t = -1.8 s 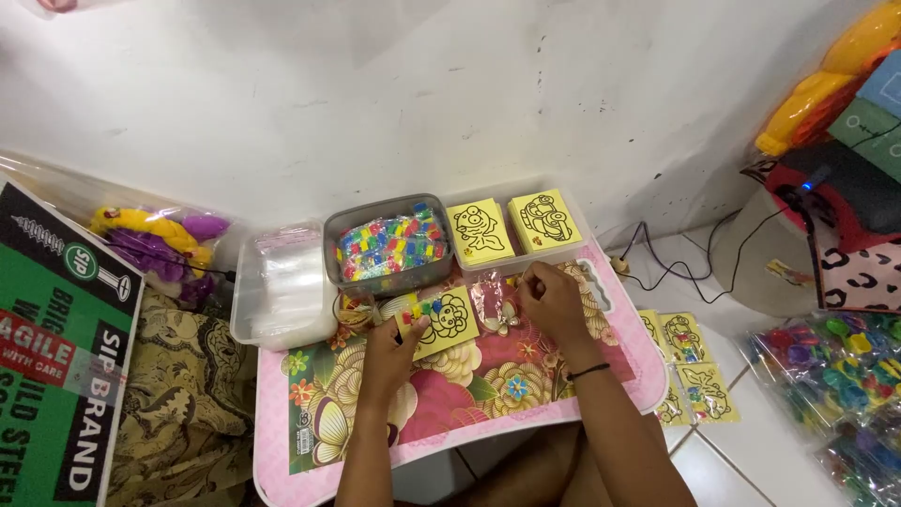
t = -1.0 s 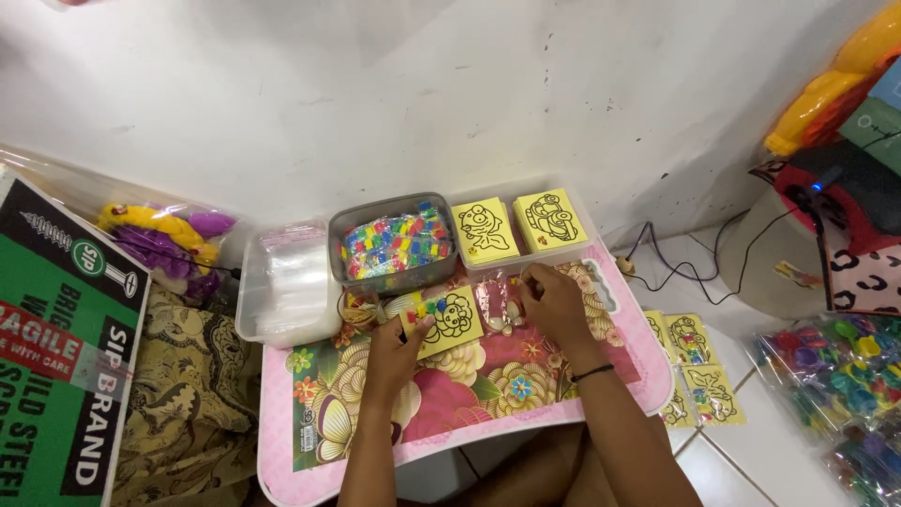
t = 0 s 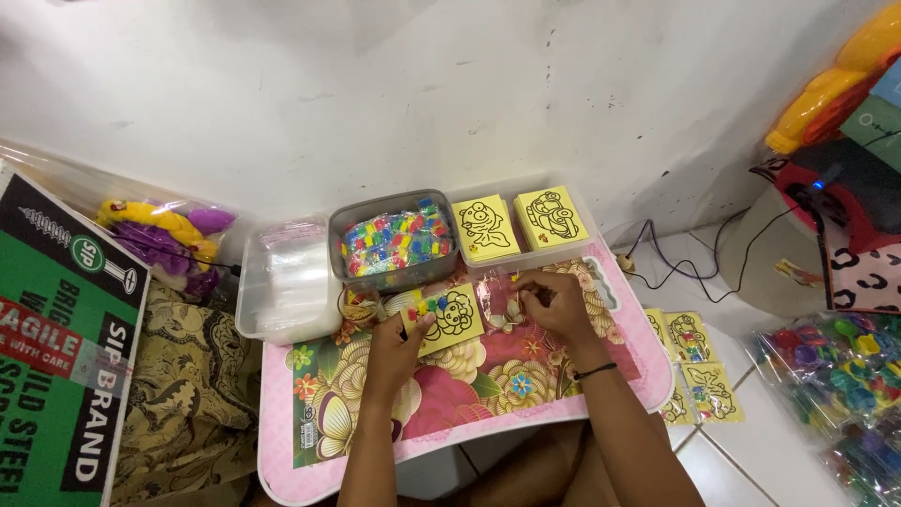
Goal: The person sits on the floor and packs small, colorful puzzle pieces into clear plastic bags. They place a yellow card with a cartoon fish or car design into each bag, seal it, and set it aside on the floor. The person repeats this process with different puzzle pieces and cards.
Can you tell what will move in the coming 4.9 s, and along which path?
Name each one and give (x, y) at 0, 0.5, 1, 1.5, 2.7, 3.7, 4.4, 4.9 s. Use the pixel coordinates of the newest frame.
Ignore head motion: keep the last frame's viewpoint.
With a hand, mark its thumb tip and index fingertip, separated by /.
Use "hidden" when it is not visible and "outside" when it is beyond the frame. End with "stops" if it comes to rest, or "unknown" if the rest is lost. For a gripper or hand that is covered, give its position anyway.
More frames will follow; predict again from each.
clear bag with yellow cartoon card and colorful pieces: (448, 318) (447, 316) (448, 315) (448, 314) (441, 312) (442, 311) (448, 315) (475, 328)
left hand: (428, 314)/(433, 330) (430, 314)/(432, 331) (432, 312)/(434, 329) (433, 310)/(434, 331) (423, 307)/(430, 320) (422, 311)/(428, 317) (425, 317)/(430, 327) (462, 325)/(463, 324)
right hand: (523, 297)/(513, 292) (525, 271)/(525, 270) (525, 273)/(529, 275) (523, 275)/(529, 277) (513, 286)/(512, 278) (515, 283)/(509, 277) (497, 303)/(495, 292) (491, 314)/(486, 305)

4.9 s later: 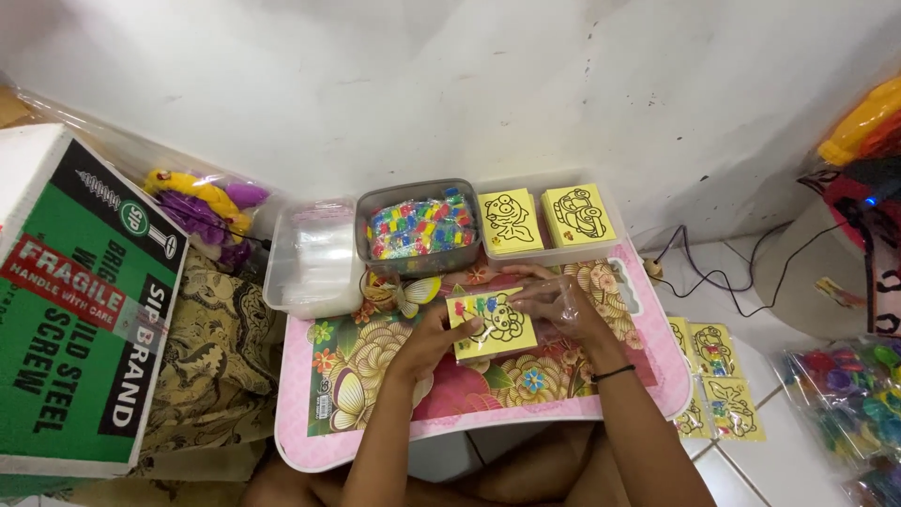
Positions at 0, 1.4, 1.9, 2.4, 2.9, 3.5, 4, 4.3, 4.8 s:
right hand: (510, 309)/(505, 300) (512, 311)/(510, 304) (511, 315)/(510, 306) (516, 308)/(516, 297) (516, 316)/(512, 309) (510, 325)/(505, 318) (509, 326)/(502, 325) (511, 315)/(496, 305) (514, 310)/(493, 300)

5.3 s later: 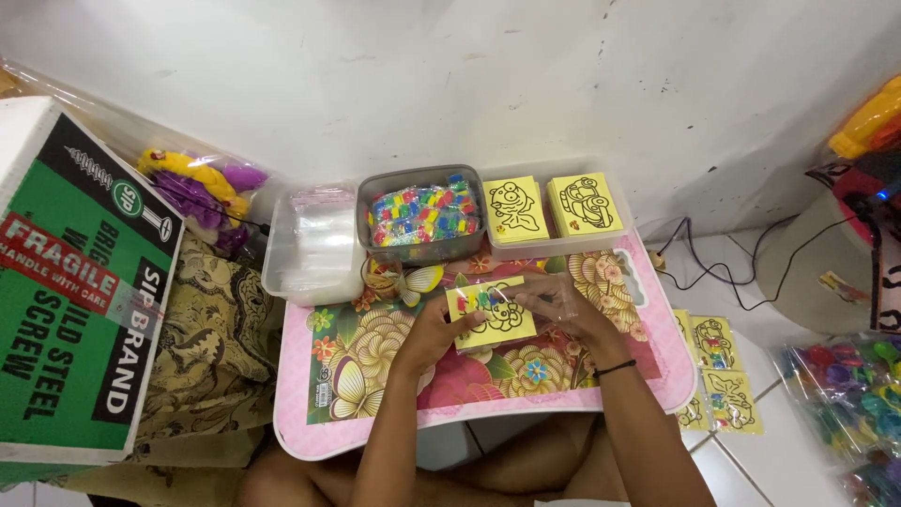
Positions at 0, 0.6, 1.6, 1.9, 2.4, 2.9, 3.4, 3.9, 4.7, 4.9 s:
clear bag with yellow cartoon card and colorful pieces: (493, 311) (493, 312) (491, 309) (488, 304) (480, 298) (479, 296) (478, 295) (469, 289) (498, 326) (498, 326)
left hand: (482, 317)/(480, 306) (484, 319)/(482, 310) (482, 314)/(478, 304) (480, 311)/(474, 299) (473, 304)/(470, 297) (473, 302)/(471, 297) (471, 302)/(469, 296) (463, 292)/(461, 291) (473, 302)/(471, 285) (473, 301)/(471, 282)
right hand: (519, 298)/(498, 295) (520, 301)/(502, 295) (549, 270)/(536, 290) (555, 268)/(546, 283) (602, 253)/(588, 267) (612, 266)/(581, 235) (566, 280)/(543, 238) (524, 324)/(499, 293) (514, 304)/(506, 280) (515, 300)/(505, 267)

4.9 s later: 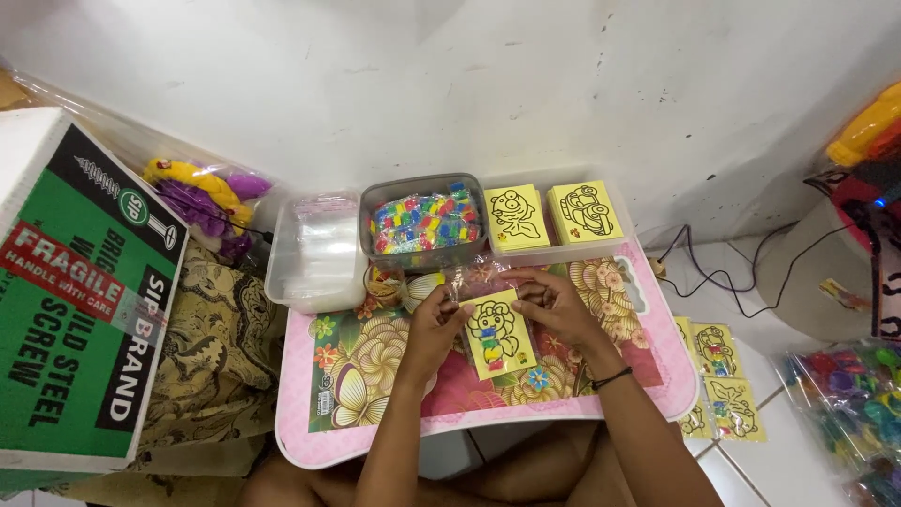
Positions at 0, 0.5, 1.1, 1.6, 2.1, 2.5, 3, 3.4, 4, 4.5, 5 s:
clear bag with yellow cartoon card and colorful pieces: (497, 331) (497, 324) (497, 325) (497, 316) (496, 308) (489, 307) (483, 314) (481, 317) (493, 300) (498, 297) (502, 298)
left hand: (472, 305)/(470, 287) (465, 300)/(458, 281) (464, 297)/(469, 298) (467, 302)/(469, 298) (463, 298)/(466, 290) (480, 315)/(443, 259) (487, 320)/(450, 264) (495, 317)/(451, 261) (462, 299)/(444, 265) (471, 301)/(472, 299) (470, 300)/(476, 310)
right hand: (513, 305)/(504, 272) (515, 297)/(508, 270) (515, 295)/(517, 285) (519, 284)/(521, 285) (516, 288)/(518, 290) (511, 290)/(511, 292) (506, 298)/(506, 298) (503, 302)/(503, 300) (517, 284)/(519, 286) (520, 278)/(522, 287) (521, 277)/(525, 284)

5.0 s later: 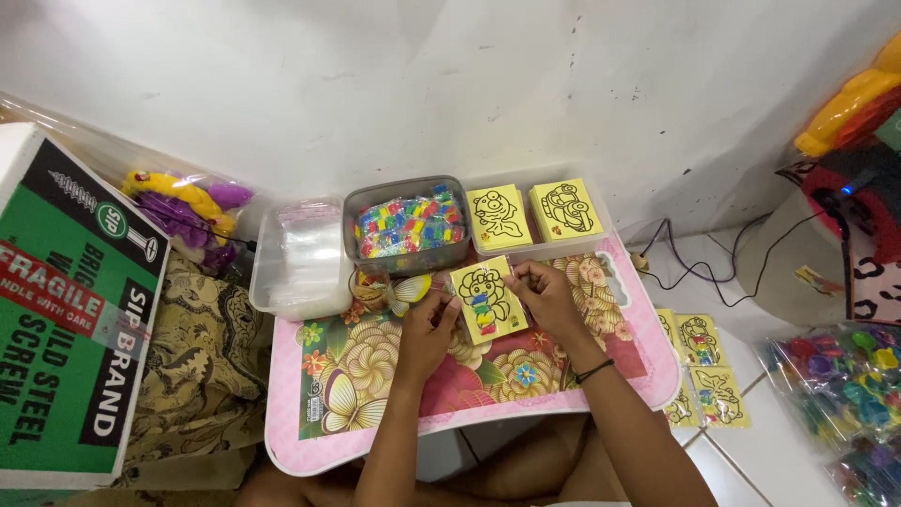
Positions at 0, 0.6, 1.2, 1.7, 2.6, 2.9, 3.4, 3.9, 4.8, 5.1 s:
clear bag with yellow cartoon card and colorful pieces: (489, 299) (514, 286) (756, 347) (706, 427) (682, 438) stops
left hand: (456, 301)/(463, 311) (460, 303)/(470, 322) (439, 325)/(444, 336) (434, 315)/(435, 326) (474, 303)/(474, 315) stops
right hand: (506, 276)/(511, 284) (541, 266)/(542, 273) (815, 344)/(808, 346) (754, 418)/(756, 414) (693, 437)/(726, 420) (693, 436)/(727, 422) (696, 438)/(729, 424) stops

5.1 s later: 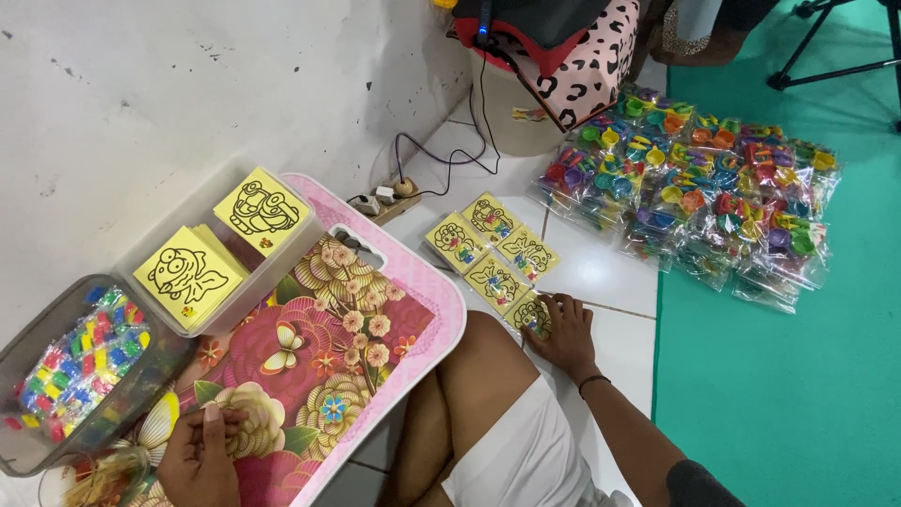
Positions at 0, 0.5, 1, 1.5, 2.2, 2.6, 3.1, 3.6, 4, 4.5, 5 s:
clear bag with yellow cartoon card and colorful pieces: (535, 317) (534, 317) (536, 318) (525, 332) (525, 332) (525, 332) (525, 332) hidden hidden hidden hidden
left hand: (211, 411)/(227, 419) (211, 412)/(225, 421) (212, 410)/(227, 419) (198, 438)/(216, 443) outside outside (144, 482)/(151, 471) outside outside outside outside
right hand: (522, 327)/(541, 295) (523, 328)/(538, 297) (523, 328)/(540, 299) (540, 293)/(560, 269) (176, 422)/(113, 418) (148, 456)/(97, 466) (192, 420)/(162, 432) (209, 405)/(188, 418) (212, 404)/(197, 412) (209, 403)/(192, 408) (184, 388)/(189, 406)

